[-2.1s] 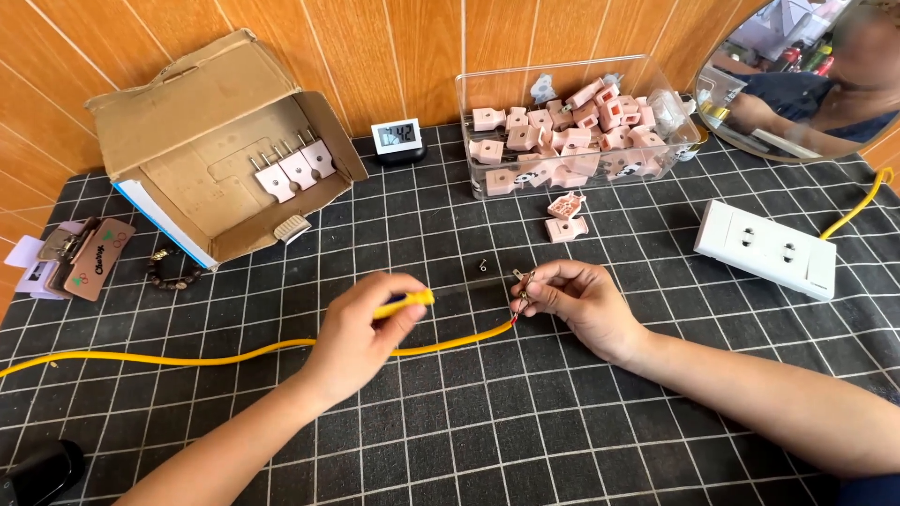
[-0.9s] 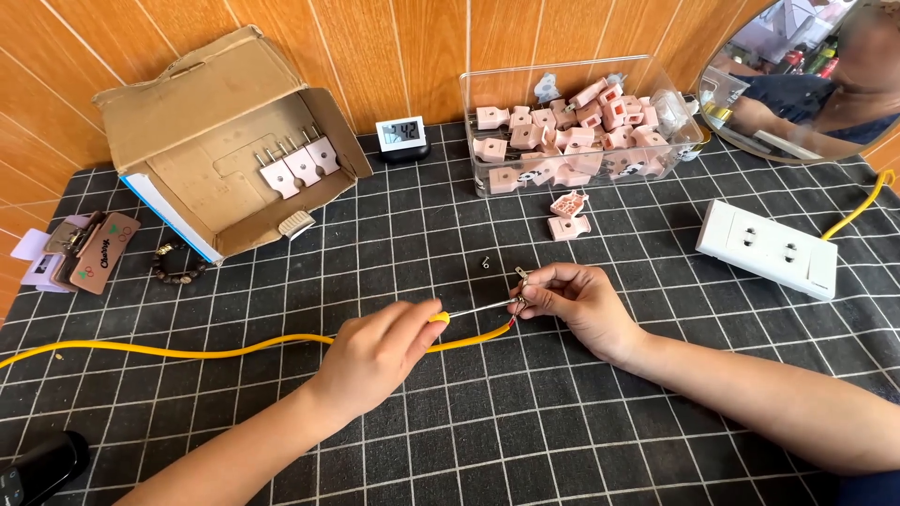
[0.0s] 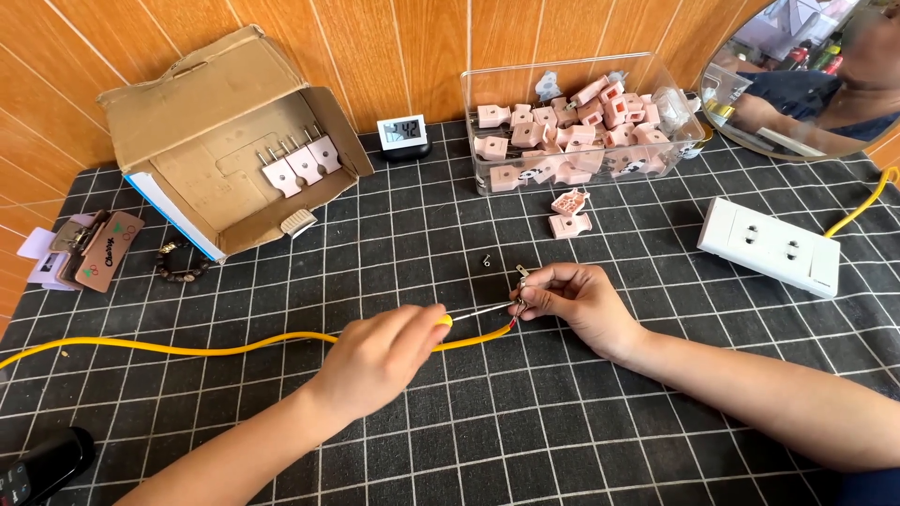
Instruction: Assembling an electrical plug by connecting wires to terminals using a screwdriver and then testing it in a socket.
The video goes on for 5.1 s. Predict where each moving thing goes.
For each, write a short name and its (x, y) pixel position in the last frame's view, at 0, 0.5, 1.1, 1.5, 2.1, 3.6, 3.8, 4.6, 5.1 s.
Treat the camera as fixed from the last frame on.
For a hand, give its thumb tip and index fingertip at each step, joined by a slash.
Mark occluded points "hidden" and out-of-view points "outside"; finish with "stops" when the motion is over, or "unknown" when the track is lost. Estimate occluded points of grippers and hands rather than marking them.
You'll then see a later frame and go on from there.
yellow and blue screwdriver: (444, 320) (468, 324) (442, 320) (449, 349) (449, 351) (456, 363) (457, 369) (458, 372) (452, 360)
left hand: (445, 335)/(444, 315) (454, 342)/(455, 328) (451, 327)/(453, 302) (457, 353)/(455, 348) (460, 355)/(452, 347) (457, 353)/(462, 343) (462, 351)/(465, 344) (458, 353)/(464, 346) (452, 349)/(457, 339)
right hand: (526, 295)/(519, 294) (527, 295)/(519, 292) (526, 281)/(522, 280) (533, 280)/(523, 274) (536, 289)/(521, 263) (530, 297)/(524, 293) (529, 298)/(527, 292) (528, 296)/(524, 297) (530, 297)/(524, 288)

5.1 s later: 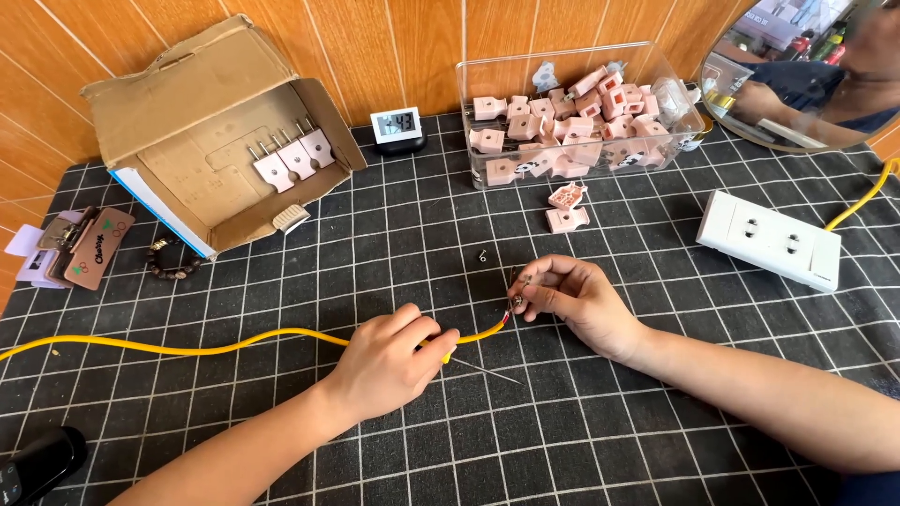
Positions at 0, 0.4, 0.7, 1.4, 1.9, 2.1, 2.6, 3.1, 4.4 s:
yellow and blue screwdriver: (447, 357) (444, 352) (442, 346) (416, 317) (415, 322) (424, 314) (420, 326) (415, 323) (435, 335)
left hand: (447, 346)/(453, 336) (441, 342)/(450, 330) (446, 343)/(448, 323) (422, 315)/(429, 310) (422, 317)/(426, 319) (420, 320)/(431, 313) (418, 324)/(427, 320) (407, 309)/(399, 353) (428, 338)/(444, 334)
right hand: (527, 293)/(520, 284) (526, 291)/(512, 293) (528, 290)/(512, 288) (515, 301)/(508, 296) (510, 306)/(503, 300) (511, 307)/(503, 303) (510, 308)/(503, 302) (507, 309)/(500, 304) (516, 313)/(504, 308)

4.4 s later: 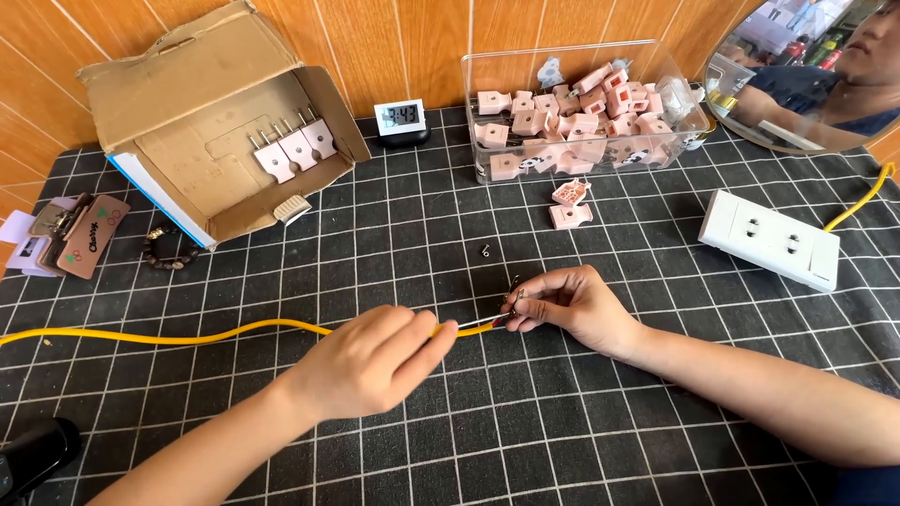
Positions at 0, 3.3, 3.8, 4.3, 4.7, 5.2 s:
yellow and blue screwdriver: (439, 329) (379, 266) stops
yellow cable with metal prongs: (273, 322) (202, 312) (202, 312) (202, 312) (210, 306) (242, 336)
pink plug housing half: (570, 193) (570, 193) (570, 193) (570, 193) (564, 189) (528, 226)
left hand: (432, 332)/(449, 328) (712, 440)/(749, 381) unknown

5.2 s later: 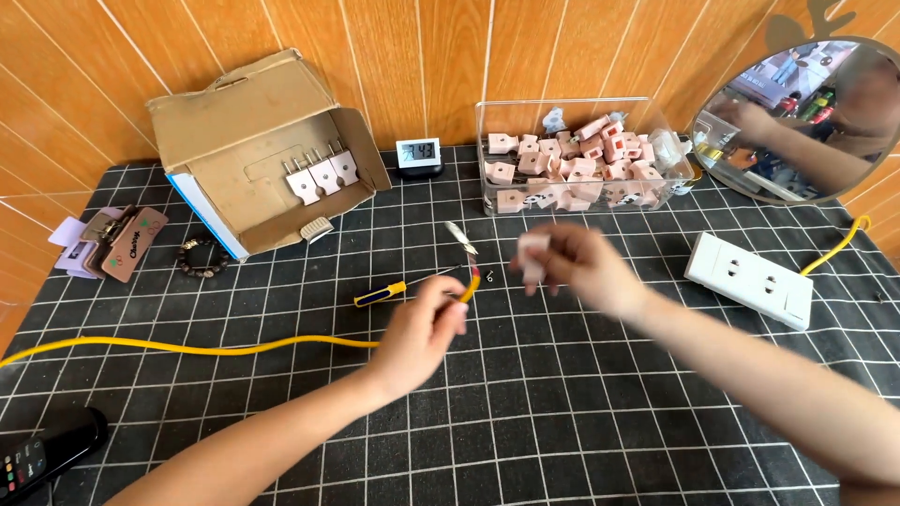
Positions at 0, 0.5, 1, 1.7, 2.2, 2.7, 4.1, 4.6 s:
yellow cable with metal prongs: (288, 340) (313, 329) (315, 327) (313, 331) (308, 333) (305, 336) (309, 355) (268, 365)
pink plug housing half: (533, 259) (517, 284) (518, 291) (518, 287) (514, 293) (511, 298) (503, 322) (508, 323)
left hand: (461, 310)/(462, 299) (482, 332)/(477, 332) (479, 332)/(491, 309) (466, 331)/(491, 308) (462, 337)/(484, 324) (463, 353)/(490, 330) (502, 305)/(505, 275) (572, 259)/(583, 242)
right hand: (532, 251)/(515, 242) (531, 277)/(500, 266) (527, 284)/(515, 289) (512, 304)/(496, 295) (504, 303)/(496, 295) (512, 300)/(490, 295) (489, 319)/(481, 334) (493, 323)/(484, 332)

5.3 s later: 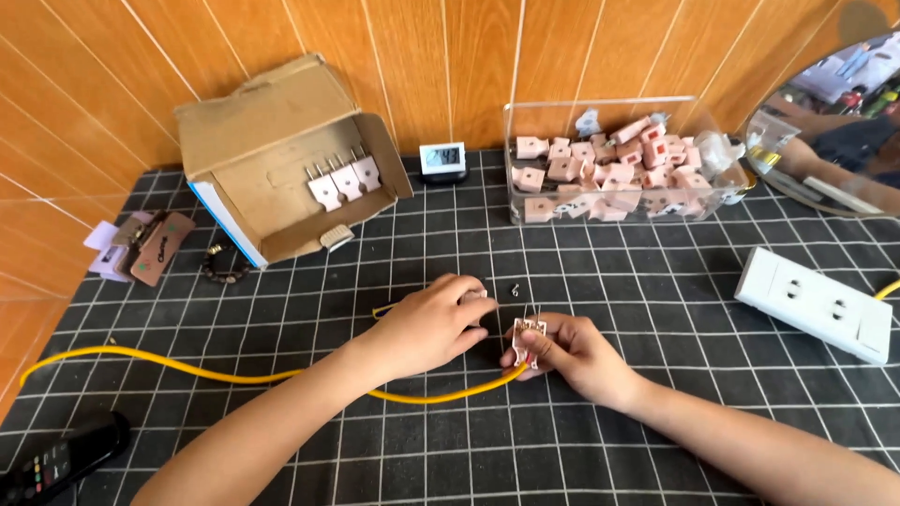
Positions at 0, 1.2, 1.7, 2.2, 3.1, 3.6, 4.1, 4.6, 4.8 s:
yellow cable with metal prongs: (278, 377) (307, 369) (307, 371) (303, 370) (304, 376) (306, 369) stops
pink plug housing half: (529, 339) (533, 336) (526, 347) (519, 371) (527, 343) (530, 336) (527, 337) (521, 340) (521, 343)
pink plug cover half: (474, 297) (525, 334) (527, 345) (518, 371) (528, 343) (528, 336) (526, 336) (520, 341) (519, 344)
small metal screw: (515, 290) (515, 290) (515, 290) hidden hidden hidden (520, 342) hidden hidden
left hand: (479, 333)/(484, 315) (529, 361)/(533, 337) (502, 308)/(514, 291) (488, 332)/(522, 306) (474, 326)/(482, 326) (468, 327)/(472, 322) (511, 350)/(516, 344) (519, 357)/(519, 320) (520, 362)/(518, 328)
right hand: (521, 331)/(509, 345) (532, 345)/(510, 336) (507, 365)/(501, 353) (502, 392)/(493, 375) (509, 355)/(505, 352) (510, 345)/(507, 344) (506, 361)/(501, 328) (514, 369)/(523, 296) (515, 374)/(527, 293)

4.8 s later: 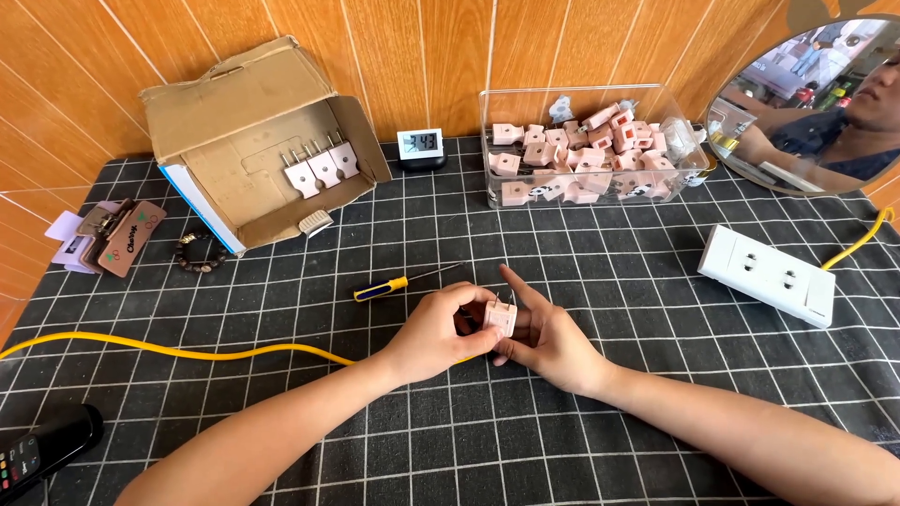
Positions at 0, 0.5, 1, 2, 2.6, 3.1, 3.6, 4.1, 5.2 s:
yellow and blue screwdriver: (397, 284) (397, 284) (397, 284) (397, 284) (397, 284) (397, 284) (407, 268) (454, 297) (480, 326)
yellow cable with metal prongs: (290, 347) (290, 346) (279, 346) (288, 349) (290, 337) (293, 346) (317, 334) (259, 345) (298, 335)
pink plug housing half: (501, 319) (491, 307) (462, 277) (501, 320) (497, 309) (506, 317) (523, 292) (523, 290) (509, 293)
pink plug cover half: (499, 319) (488, 307) (459, 279) (500, 323) (496, 312) (504, 320) (522, 292) (522, 290) (507, 295)
left hand: (500, 336)/(498, 305) (492, 320)/(495, 297) (468, 282)/(464, 262) (499, 334)/(499, 308) (491, 321)/(496, 290) (500, 328)/(503, 297) (390, 285)/(406, 255) (446, 322)/(454, 297) (451, 344)/(473, 331)
right hand: (496, 348)/(506, 271) (493, 347)/(502, 265) (475, 369)/(464, 310) (504, 314)/(498, 322) (499, 334)/(488, 309) (496, 346)/(502, 324) (507, 314)/(517, 301) (515, 310)/(512, 292) (505, 317)/(508, 304)

